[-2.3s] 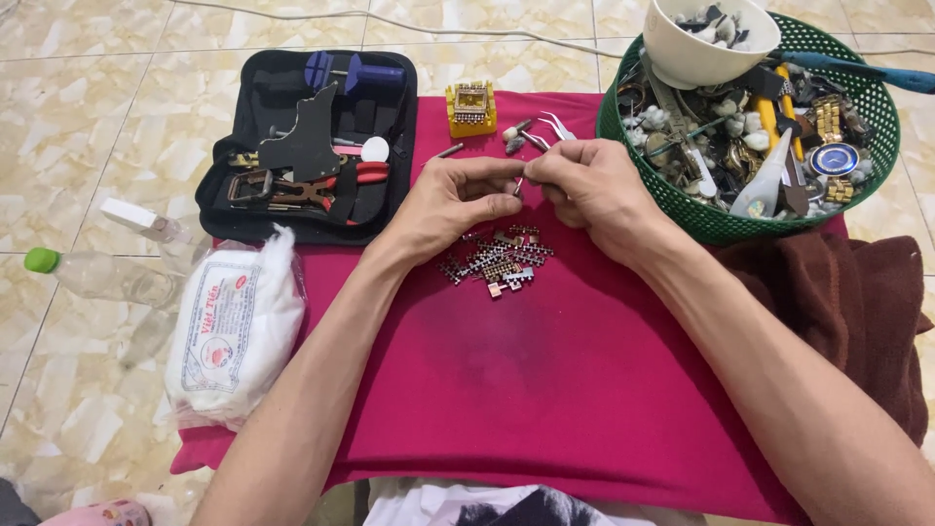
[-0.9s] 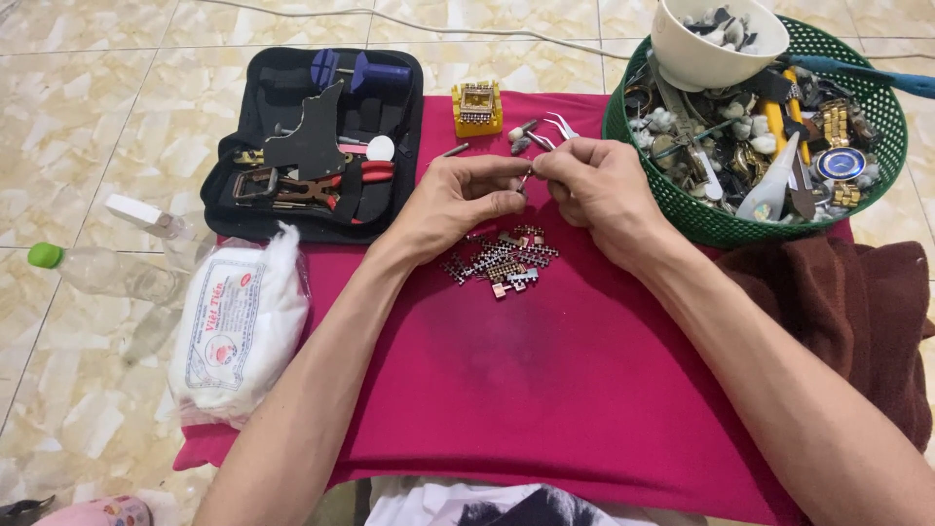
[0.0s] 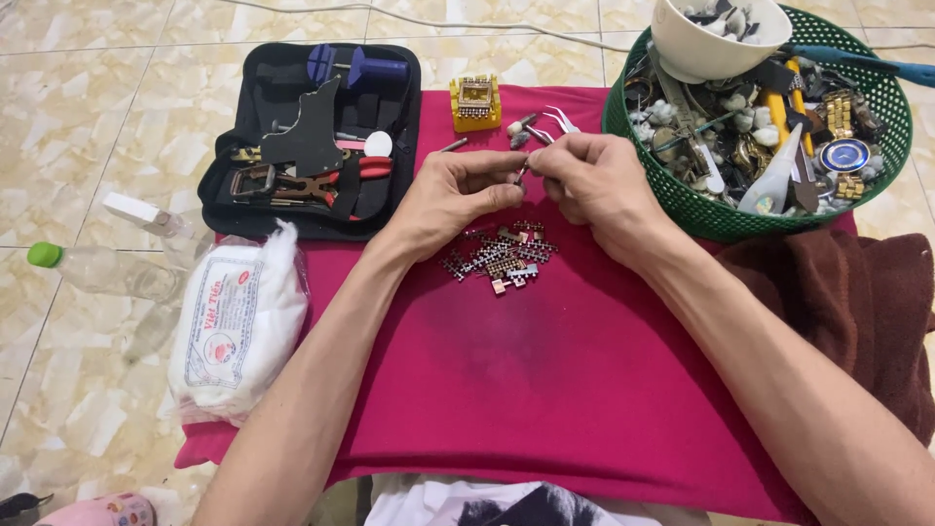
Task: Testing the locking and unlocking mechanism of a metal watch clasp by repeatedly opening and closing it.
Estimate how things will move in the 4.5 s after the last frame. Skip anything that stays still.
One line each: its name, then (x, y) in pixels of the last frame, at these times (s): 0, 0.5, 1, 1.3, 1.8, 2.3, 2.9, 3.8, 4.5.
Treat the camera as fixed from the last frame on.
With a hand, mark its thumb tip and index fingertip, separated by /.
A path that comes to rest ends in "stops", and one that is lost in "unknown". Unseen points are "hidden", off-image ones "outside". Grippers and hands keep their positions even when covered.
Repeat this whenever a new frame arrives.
right hand: (532, 159)/(535, 174) (523, 167)/(530, 182) (525, 169)/(532, 179) (527, 170)/(530, 181) (532, 164)/(529, 174) (531, 165)/(533, 177) (523, 176)/(529, 188) (527, 175)/(533, 187) (520, 180)/(529, 190)

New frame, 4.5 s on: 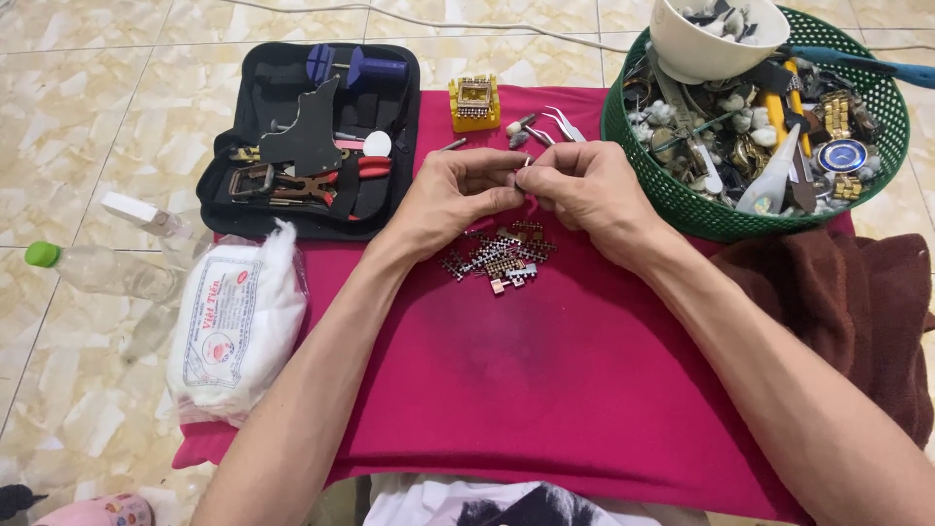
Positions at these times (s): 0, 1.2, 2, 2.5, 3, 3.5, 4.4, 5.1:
right hand: (520, 179)/(529, 190) (526, 179)/(533, 188) (522, 170)/(532, 185) (529, 168)/(533, 180) (523, 168)/(528, 180) (532, 161)/(538, 177) (523, 170)/(534, 184) (520, 172)/(532, 184)

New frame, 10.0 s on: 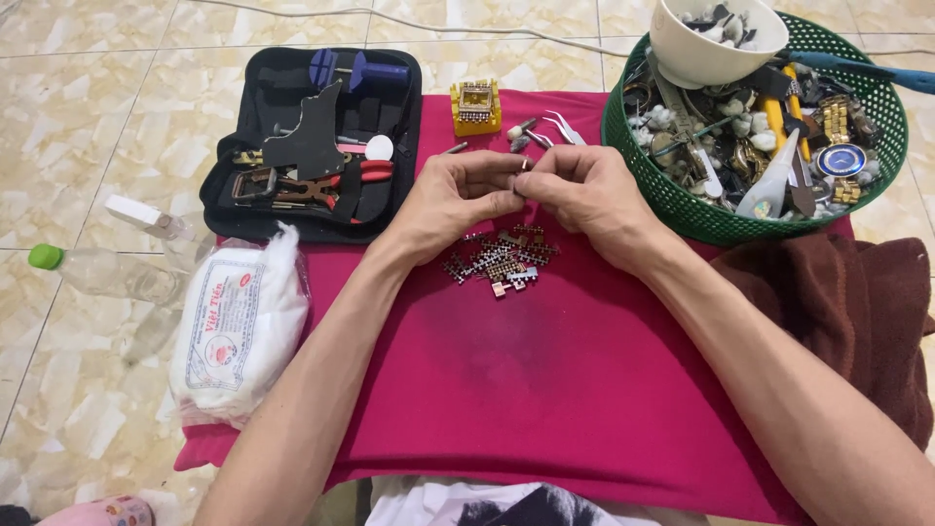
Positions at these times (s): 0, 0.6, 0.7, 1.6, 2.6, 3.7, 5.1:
small dark pad: hidden hidden hidden hidden (518, 180) (524, 171) (539, 176)
left hand: (524, 206)/(527, 161) (522, 201)/(524, 160) (523, 203)/(527, 159) (524, 199)/(526, 156) (524, 198)/(519, 146) stops
right hand: (518, 183)/(528, 192) (522, 168)/(534, 180) (518, 180)/(527, 191) (521, 169)/(531, 179) (524, 171)/(533, 180) (537, 161)/(535, 173) (537, 161)/(543, 175)

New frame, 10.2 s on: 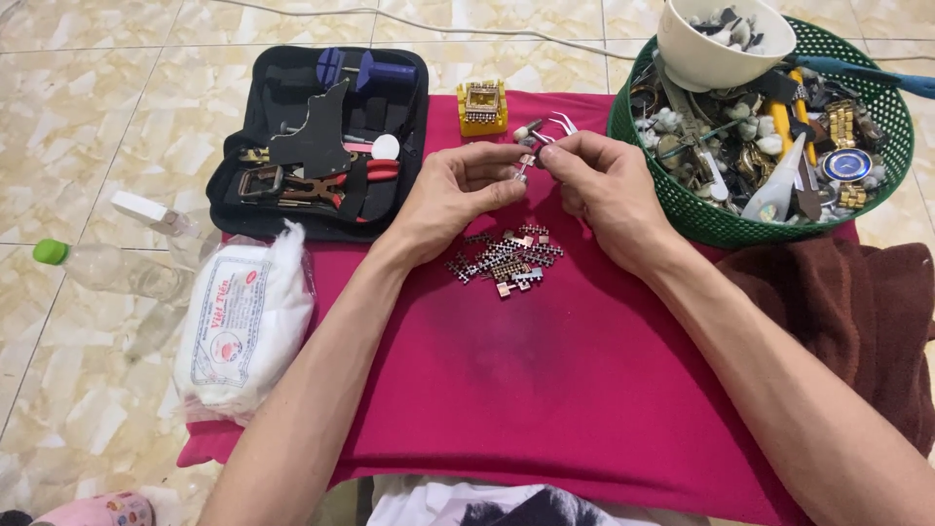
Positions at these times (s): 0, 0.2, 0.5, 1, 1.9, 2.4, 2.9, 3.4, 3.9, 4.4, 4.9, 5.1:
right hand: (549, 154)/(545, 164) (550, 161)/(542, 145) (550, 166)/(546, 149) (542, 171)/(546, 152) (537, 173)/(543, 157) (545, 167)/(553, 150) stops

